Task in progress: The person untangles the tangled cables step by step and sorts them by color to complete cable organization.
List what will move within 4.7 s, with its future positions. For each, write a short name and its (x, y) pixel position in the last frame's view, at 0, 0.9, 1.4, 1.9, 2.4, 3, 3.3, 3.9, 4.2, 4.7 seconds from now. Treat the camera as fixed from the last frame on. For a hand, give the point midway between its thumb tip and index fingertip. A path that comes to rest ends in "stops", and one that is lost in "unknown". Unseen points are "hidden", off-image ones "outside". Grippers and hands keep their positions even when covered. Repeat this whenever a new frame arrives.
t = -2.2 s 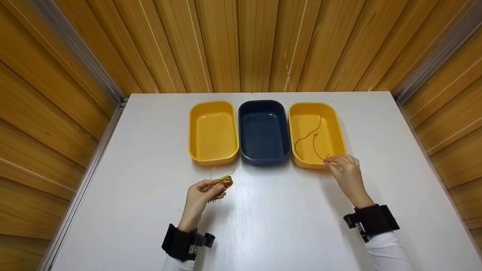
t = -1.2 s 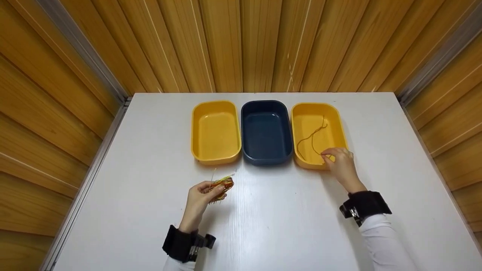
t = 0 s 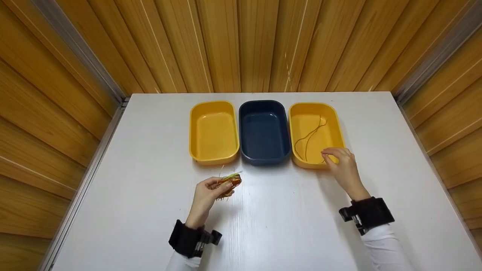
bundle of tangled colored cables: (229, 184) (244, 182) (254, 184) (260, 185) (262, 186) (262, 186) (262, 186) (262, 186) (262, 185) (261, 182)
left hand: (235, 186) (251, 183) (260, 185) (267, 187) (270, 189) (269, 188) (268, 189) (269, 189) (268, 185) (267, 180)
right hand: (327, 157) (317, 162) (305, 167) (290, 175) (284, 179) (281, 184) (283, 184) (289, 178) stops

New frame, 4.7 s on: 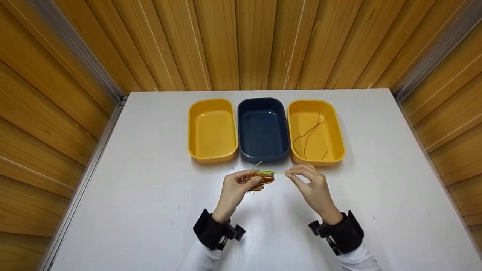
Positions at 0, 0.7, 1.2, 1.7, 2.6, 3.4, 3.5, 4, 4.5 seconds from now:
bundle of tangled colored cables: (260, 180) (245, 177) stops
left hand: (265, 178) (251, 176) stops
right hand: (291, 177) (307, 173) (312, 172) (310, 175) (310, 172) stops

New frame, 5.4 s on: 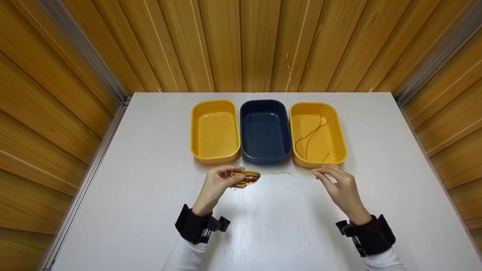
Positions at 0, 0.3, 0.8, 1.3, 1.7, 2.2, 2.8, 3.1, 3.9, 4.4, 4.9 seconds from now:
bundle of tangled colored cables: (245, 178) (244, 179) (246, 180) (242, 178) (240, 178) (225, 176) (223, 177) (218, 176) (215, 176) (215, 176) (176, 172)
thin yellow-green cable: (281, 173) (281, 173) (283, 174) (282, 173) (283, 173) (282, 171) (283, 172) (285, 171) (288, 171) (291, 171) (306, 164)
left hand: (247, 176) (247, 177) (247, 179) (243, 177) (241, 177) (228, 175) (225, 175) (221, 174) (218, 175) (218, 175) (177, 172)
right hand: (317, 174) (318, 175) (319, 176) (319, 175) (322, 175) (335, 172) (339, 174) (346, 175) (354, 174) (355, 174) unknown

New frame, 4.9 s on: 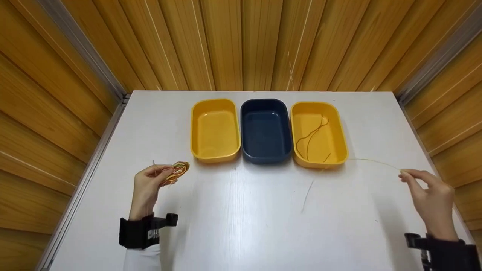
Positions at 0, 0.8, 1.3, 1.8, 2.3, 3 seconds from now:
bundle of tangled colored cables: (175, 172) (182, 172) (185, 175) (192, 176) (193, 179) (195, 184)
thin yellow-green cable: (308, 165) (332, 155) (322, 151) (314, 134) (298, 121) (283, 106)
thin yellow-green cable: hidden (205, 154) (210, 157) (216, 159) (218, 163) (221, 167)
left hand: (177, 172) (183, 172) (186, 174) (193, 176) (196, 178) (197, 183)

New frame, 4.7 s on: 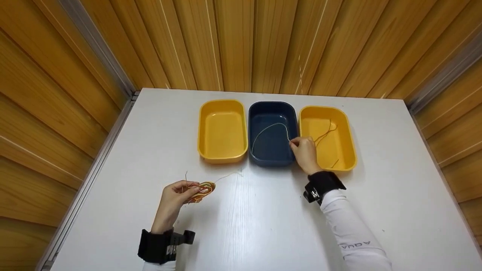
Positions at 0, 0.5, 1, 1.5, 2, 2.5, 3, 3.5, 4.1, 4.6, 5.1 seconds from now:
bundle of tangled colored cables: (200, 190) (200, 192) (204, 190) (219, 181) (240, 178) (253, 180) (257, 184) (257, 184) (255, 182) (251, 181) (244, 179)
thin yellow-green cable: (226, 175) (227, 177) (230, 175) (250, 168) (270, 168) (280, 171) (280, 179) (282, 180) stops
left hand: (204, 190) (203, 191) (209, 189) (223, 181) (243, 177) (256, 179) (262, 182) (262, 183) (258, 182) (255, 181) (246, 178)
right hand: (294, 145) (294, 149) (297, 146) (295, 145) (294, 154) (294, 172) (295, 184) (298, 187) (305, 185) (311, 184) (317, 183)

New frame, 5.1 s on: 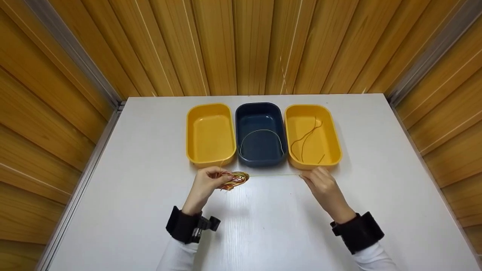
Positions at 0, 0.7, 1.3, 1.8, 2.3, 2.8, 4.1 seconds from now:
bundle of tangled colored cables: (234, 180) (215, 174) (212, 174) (206, 174) (204, 175) (180, 174) (199, 177)
thin yellow-green cable: (273, 175) (273, 170) (272, 170) (274, 169) (275, 171) hidden (271, 161)
left hand: (236, 179) (221, 174) (214, 173) (209, 173) (207, 174) (184, 173) (203, 175)
right hand: (305, 178) (321, 176) (326, 174) (333, 175) (338, 174) unknown

